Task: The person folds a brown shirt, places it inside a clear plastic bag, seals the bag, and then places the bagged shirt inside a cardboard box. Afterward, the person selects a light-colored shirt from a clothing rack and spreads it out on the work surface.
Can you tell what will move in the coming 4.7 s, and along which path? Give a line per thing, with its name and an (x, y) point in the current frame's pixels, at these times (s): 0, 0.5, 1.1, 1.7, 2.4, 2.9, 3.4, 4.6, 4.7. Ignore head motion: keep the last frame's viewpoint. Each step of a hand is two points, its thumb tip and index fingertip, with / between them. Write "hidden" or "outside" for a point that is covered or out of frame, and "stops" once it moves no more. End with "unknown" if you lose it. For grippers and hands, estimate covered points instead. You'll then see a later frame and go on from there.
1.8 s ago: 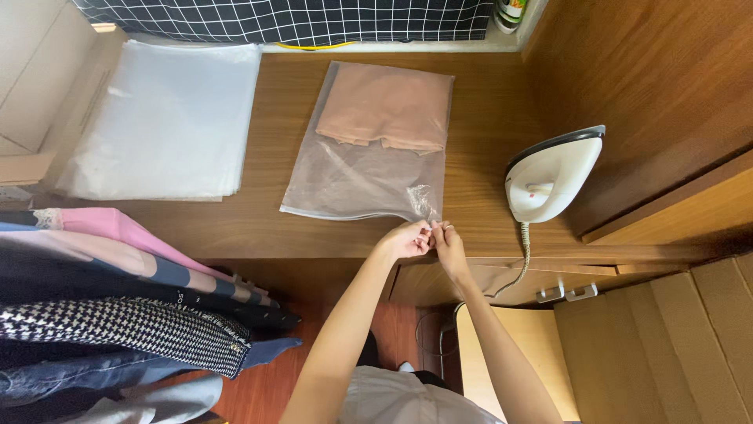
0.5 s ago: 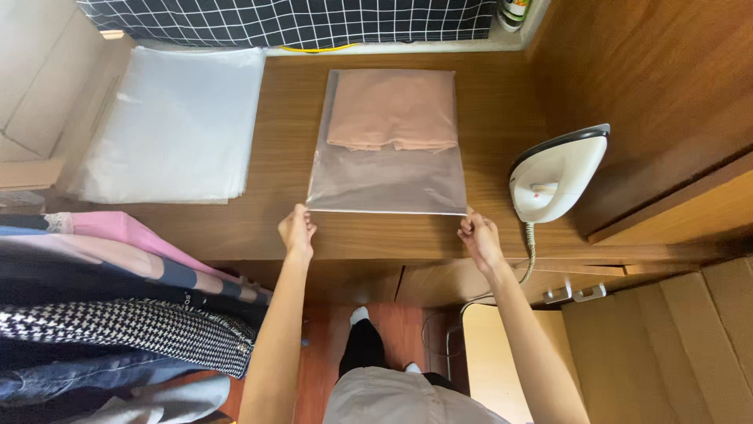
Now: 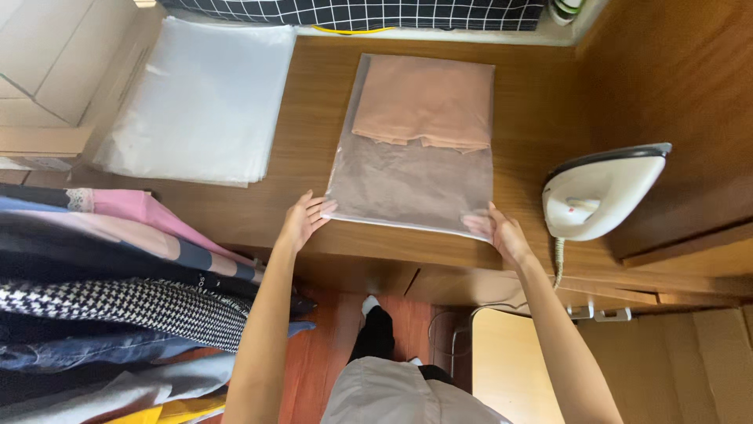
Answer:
brown shirt in clear plastic bag: (416, 139) (417, 122) (413, 104) (414, 15) (410, 88) (411, 93) (406, 77) (403, 83) (405, 84)
left hand: (311, 189)/(327, 198) (346, 137)/(353, 147) (349, 107)/(353, 113) (347, 19)/(345, 22) (344, 92)/(346, 109) (348, 117)/(341, 111) (417, 102)/(416, 81) (349, 72)/(338, 68) (390, 67)/(384, 65)
right hand: (487, 203)/(474, 211) (483, 155)/(470, 165) (486, 138)/(488, 143) (508, 42)/(505, 52) (482, 135)/(480, 149) (486, 140)/(489, 137) (420, 105)/(441, 83) (449, 94)/(470, 79) (416, 81)/(433, 90)

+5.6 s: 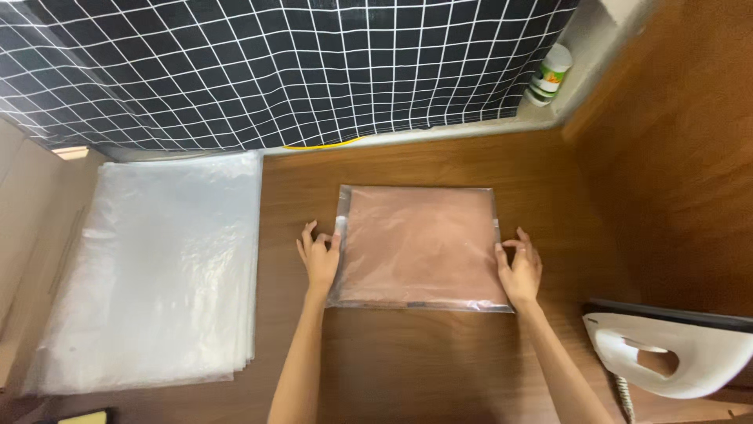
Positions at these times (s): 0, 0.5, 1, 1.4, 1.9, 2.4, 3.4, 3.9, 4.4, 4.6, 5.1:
brown shirt in clear plastic bag: (419, 247) (418, 240) (283, 265) (265, 289) (253, 315) stops
left hand: (340, 235)/(334, 243) (351, 230)/(342, 237) (168, 311)/(176, 313) (160, 328)/(133, 328) (390, 325)/(398, 325) outside outside outside outside outside outside
right hand: (498, 247)/(505, 247) (495, 245)/(496, 246) (345, 228)/(345, 226) (335, 236)/(337, 231) (635, 395)/(620, 414) unknown

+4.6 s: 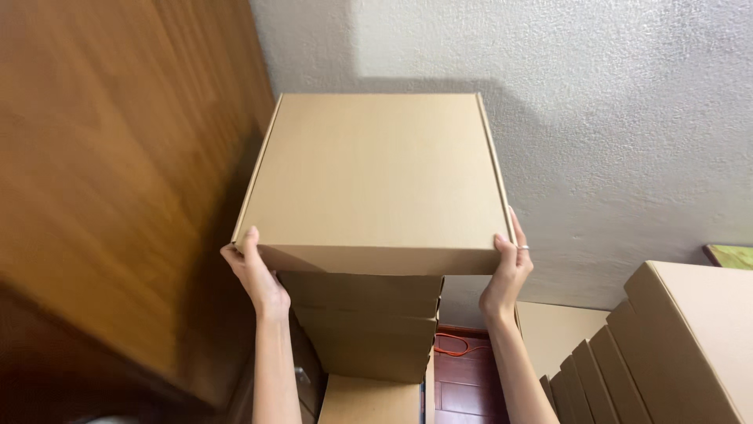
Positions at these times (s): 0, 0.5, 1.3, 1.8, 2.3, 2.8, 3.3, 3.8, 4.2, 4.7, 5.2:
brown shirt in clear plastic bag: (89, 263) (89, 263) (89, 263) (89, 263) (89, 263) (89, 263) (89, 263) (89, 263) (89, 263) (89, 263) (103, 254)
cardboard box with hinged lid: (376, 173) (352, 172) (293, 206) (252, 194) (251, 166) (254, 160) (249, 145) (228, 114) (239, 121) stops
left hand: (256, 228)/(248, 243) (214, 296)/(213, 281) (196, 347)/(187, 337) (163, 259)/(163, 265) (156, 200)/(170, 222) (174, 213)/(195, 239) (71, 53)/(95, 72) outside outside/(23, 4) outside outside
right hand: (497, 233)/(509, 207) (502, 264)/(504, 231) (434, 247)/(417, 242) (331, 194)/(342, 205) (315, 156)/(335, 172) (339, 157)/(357, 162) outside/(301, 15) outside outside (89, 86)/(84, 90) (88, 195)/(108, 183)

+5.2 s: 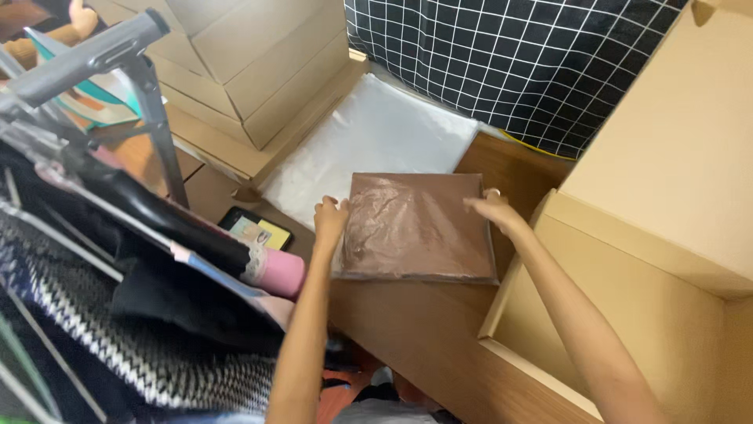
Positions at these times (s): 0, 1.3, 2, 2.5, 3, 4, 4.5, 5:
brown shirt in clear plastic bag: (416, 226) (683, 265) (690, 350) (663, 333) (697, 339) (697, 339) hidden hidden
cardboard box with hinged lid: (647, 253) (647, 253) (647, 253) (647, 253) (647, 253) (637, 285) (634, 316) (625, 284)
left hand: (344, 200)/(335, 204) (532, 167)/(532, 179) (568, 252)/(564, 254) (535, 248)/(527, 241) (539, 227)/(528, 219) (542, 215)/(526, 203) (547, 272)/(541, 268) (537, 276)/(514, 259)
right hand: (465, 199)/(485, 195) outside outside (715, 346)/(733, 353) (732, 316)/(726, 309) outside outside outside

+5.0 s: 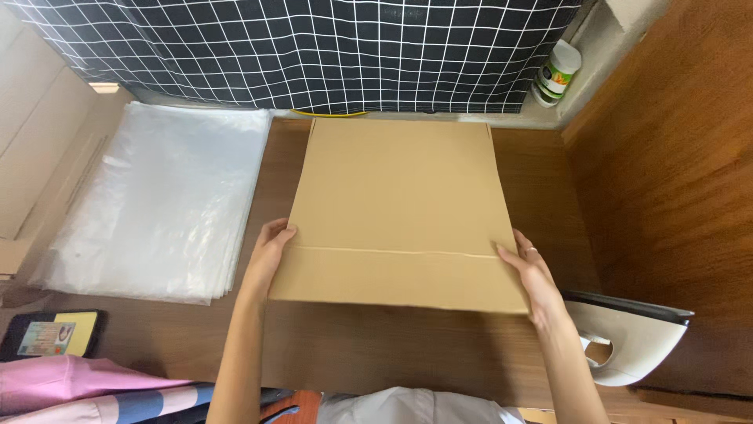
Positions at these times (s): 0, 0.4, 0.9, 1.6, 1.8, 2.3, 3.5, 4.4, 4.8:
cardboard box with hinged lid: (400, 198) (394, 183) (393, 196) (405, 206) (404, 209) (401, 203) outside hidden outside
left hand: (298, 230)/(291, 223) (300, 221)/(286, 238) (298, 224)/(287, 249) (350, 269)/(349, 214) (308, 264)/(302, 218) (306, 196)/(313, 199) outside outside outside
right hand: (496, 246)/(510, 227) (476, 238)/(499, 245) (472, 240)/(491, 235) (436, 275)/(438, 216) (466, 272)/(476, 226) (493, 210)/(492, 204) outside outside outside

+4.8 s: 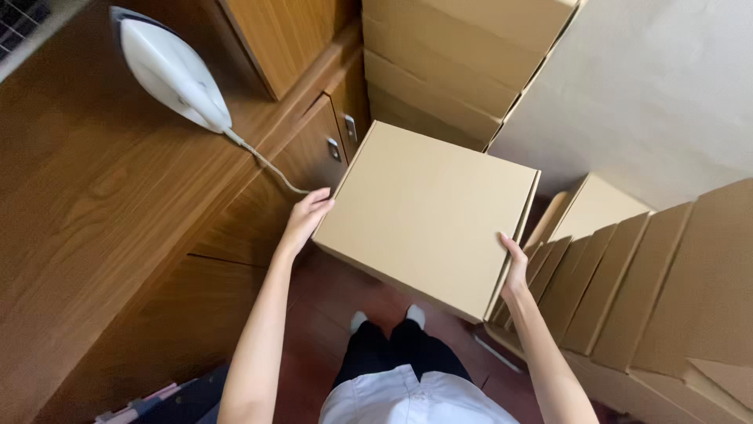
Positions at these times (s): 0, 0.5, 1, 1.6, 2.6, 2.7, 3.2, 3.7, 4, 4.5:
cardboard box with hinged lid: (429, 218) (419, 205) (416, 194) (389, 231) (389, 231) (389, 231) hidden hidden hidden hidden
left hand: (334, 200)/(329, 190) (362, 179)/(364, 176) (363, 170)/(365, 167) (343, 191)/(346, 187) outside outside outside unknown
right hand: (502, 232)/(498, 230) (449, 220)/(464, 220) (448, 214)/(461, 218) (461, 220)/(471, 218) (94, 288)/(80, 276) (8, 372)/outside outside outside outside outside

